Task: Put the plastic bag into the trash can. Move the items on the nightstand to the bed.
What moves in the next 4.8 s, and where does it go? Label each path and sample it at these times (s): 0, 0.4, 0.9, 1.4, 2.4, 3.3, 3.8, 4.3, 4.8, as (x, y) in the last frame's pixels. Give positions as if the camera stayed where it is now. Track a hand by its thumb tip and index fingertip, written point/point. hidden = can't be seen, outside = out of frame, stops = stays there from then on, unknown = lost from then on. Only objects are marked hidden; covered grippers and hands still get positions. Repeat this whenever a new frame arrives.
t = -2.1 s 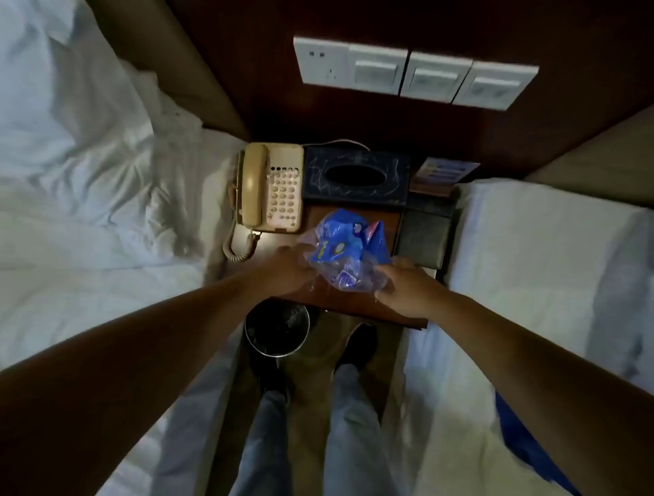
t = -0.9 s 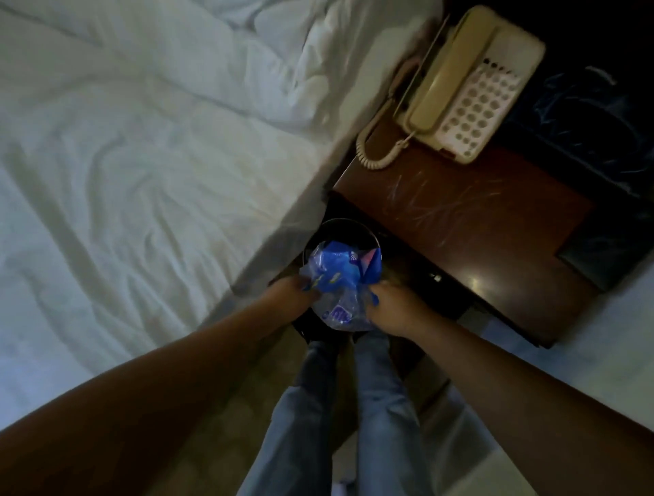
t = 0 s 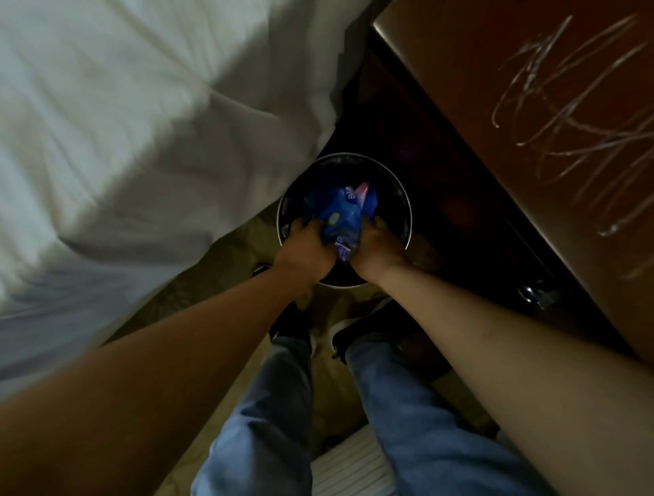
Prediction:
blue and clear plastic bag: (342, 216) (356, 227) stops
left hand: (330, 248)/(323, 231) (355, 231)/(340, 202) outside outside outside outside outside unknown
right hand: (352, 250)/(359, 220) (371, 262)/(373, 212) outside outside outside outside outside unknown

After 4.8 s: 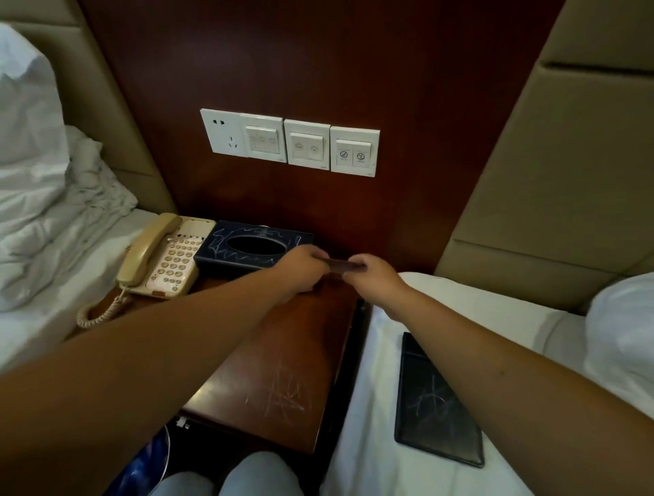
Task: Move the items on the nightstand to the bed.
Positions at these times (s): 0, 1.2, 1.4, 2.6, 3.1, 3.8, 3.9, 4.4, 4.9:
small acrylic sign stand: (340, 265) (540, 398) (537, 404) hidden hidden hidden hidden (538, 388) (538, 388)
black tissue box: (253, 248) (253, 248) (253, 248) (253, 248) (256, 250) (290, 279) (310, 289) (473, 398) (485, 434)
left hand: (328, 267)/(331, 263) (576, 466)/(566, 436) (573, 480)/(556, 445) (246, 348)/(244, 297) (227, 281)/(233, 238) (253, 315)/(268, 277) (270, 328)/(286, 286) (433, 451)/(442, 395) (460, 481)/(466, 432)
right hand: (344, 271)/(345, 267) (618, 463)/(607, 457) (584, 474)/(595, 461) (338, 357)/(332, 307) (269, 276)/(265, 240) (317, 320)/(299, 280) (341, 339)/(323, 295) (558, 483)/(518, 425) outside/(539, 459)

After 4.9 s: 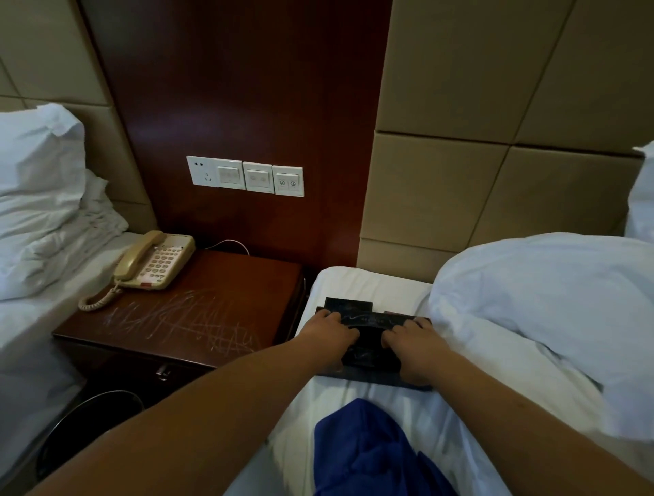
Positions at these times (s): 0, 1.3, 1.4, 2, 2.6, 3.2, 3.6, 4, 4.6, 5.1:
beige corded telephone: (155, 261) (155, 261) (155, 261) (156, 261) (160, 261) (234, 226) (325, 243) (354, 275) (356, 289) (357, 271)
left hand: (342, 359)/(349, 335) (111, 336)/(109, 313) (110, 325)/(105, 305) (127, 251)/(118, 262) (133, 259)/(124, 268) (204, 225)/(193, 234) (304, 238)/(287, 248) (336, 266)/(319, 274) (337, 297)/(328, 291) (340, 349)/(330, 320)
right hand: (401, 364)/(389, 344) (183, 313)/(176, 300) (174, 304)/(169, 292) (166, 274)/(172, 268) (171, 268)/(176, 267) (252, 237)/(254, 238) (347, 253)/(347, 257) (374, 282)/(374, 286) (372, 295)/(374, 296) (346, 354)/(343, 355)

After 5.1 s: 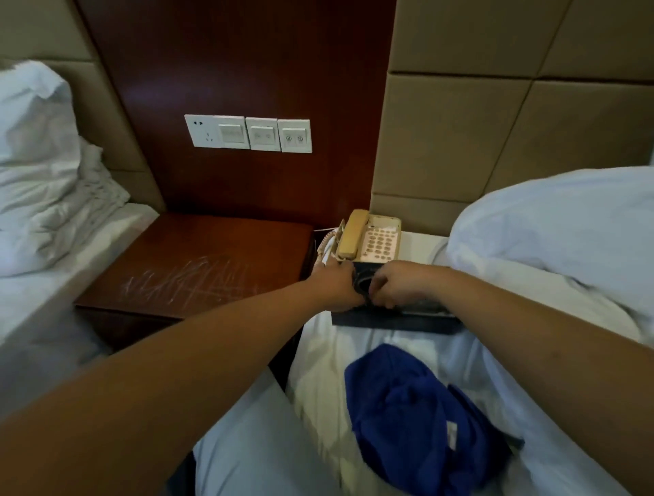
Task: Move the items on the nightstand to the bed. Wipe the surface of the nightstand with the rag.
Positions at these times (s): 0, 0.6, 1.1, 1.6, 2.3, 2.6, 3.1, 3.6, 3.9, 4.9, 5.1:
blue cloth rag: (421, 421) (417, 402) (340, 297) (229, 255) (207, 254) (215, 256) (199, 234) (214, 249) (226, 258) (230, 255) (255, 265)
left hand: (366, 298)/(353, 273) (362, 360)/(355, 315) (311, 347)/(302, 283) (173, 245)/(166, 237) (167, 241)/(163, 231) (172, 241)/(167, 236) (164, 225)/(166, 235) (178, 241)/(172, 231) (190, 250)/(186, 241) (194, 247)/(188, 237) (222, 257)/(215, 247)
right hand: (374, 302)/(370, 304) (414, 455)/(390, 402) (316, 291)/(298, 284) (200, 222)/(179, 214) (175, 250)/(177, 231) (173, 254)/(183, 232) (163, 235)/(165, 219) (180, 248)/(182, 232) (190, 259)/(193, 242) (195, 250)/(198, 237) (220, 260)/(224, 245)

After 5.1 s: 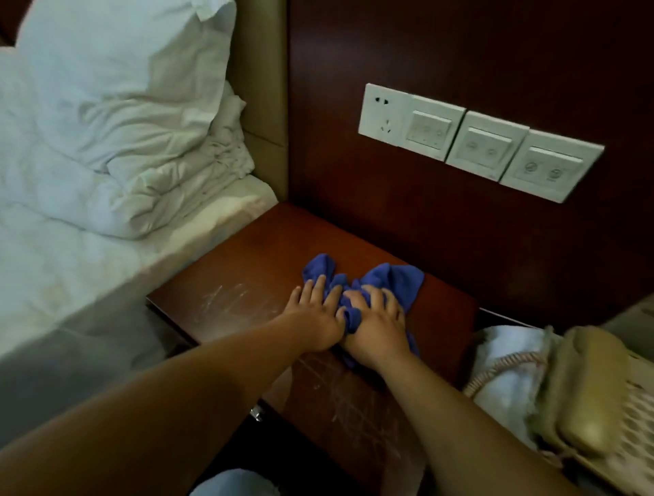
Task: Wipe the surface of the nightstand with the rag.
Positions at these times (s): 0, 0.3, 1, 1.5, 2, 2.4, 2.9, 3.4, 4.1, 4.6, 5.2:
blue cloth rag: (360, 295) (373, 293) (379, 267) (431, 346) (439, 288) (436, 308) (447, 390) (436, 439) (428, 329) (410, 427) (398, 340)
left hand: (342, 307)/(335, 282) (354, 301)/(350, 278) (367, 270)/(363, 253) (412, 357)/(406, 326) (426, 291)/(423, 273) (420, 312)/(417, 293) (435, 392)/(446, 364) (405, 481)/(407, 416) (399, 348)/(406, 309) (371, 465)/(379, 404) (365, 352)/(374, 316)
right hand: (339, 314)/(349, 288) (348, 313)/(361, 285) (363, 282)/(375, 258) (408, 377)/(421, 336) (419, 307)/(435, 279) (411, 326)/(426, 302) (453, 423)/(452, 364) outside/(423, 434) (414, 353)/(418, 317) (393, 462)/(393, 413) (383, 359)/(384, 326)

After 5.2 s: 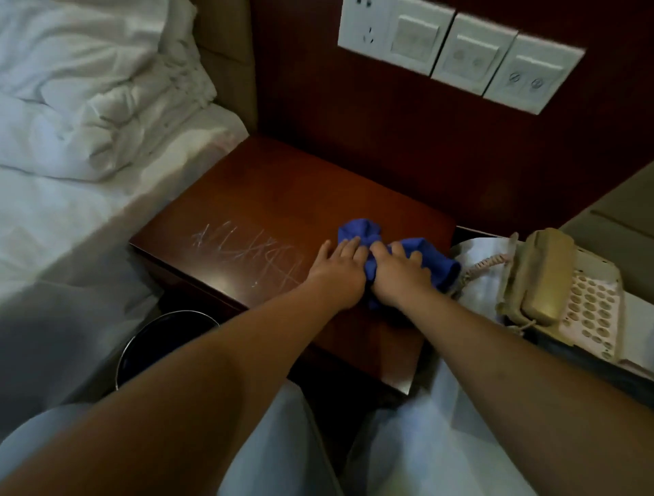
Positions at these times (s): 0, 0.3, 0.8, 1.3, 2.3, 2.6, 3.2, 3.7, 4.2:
blue cloth rag: (386, 259) (378, 239) (377, 319) (355, 244) (351, 319) (337, 271) (310, 221) (319, 294) (294, 229)
left hand: (358, 272)/(363, 240) (353, 248)/(358, 222) (350, 346)/(345, 304) (327, 266)/(322, 232) (317, 350)/(311, 305) (303, 293)/(302, 257) (282, 243)/(277, 211) (287, 324)/(277, 284) (261, 248)/(257, 218)
right hand: (374, 276)/(373, 248) (369, 259)/(369, 228) (365, 356)/(363, 314) (338, 273)/(334, 230) (323, 356)/(323, 311) (312, 300)/(312, 260) (289, 251)/(291, 218) (293, 334)/(293, 293) (273, 258)/(270, 225)

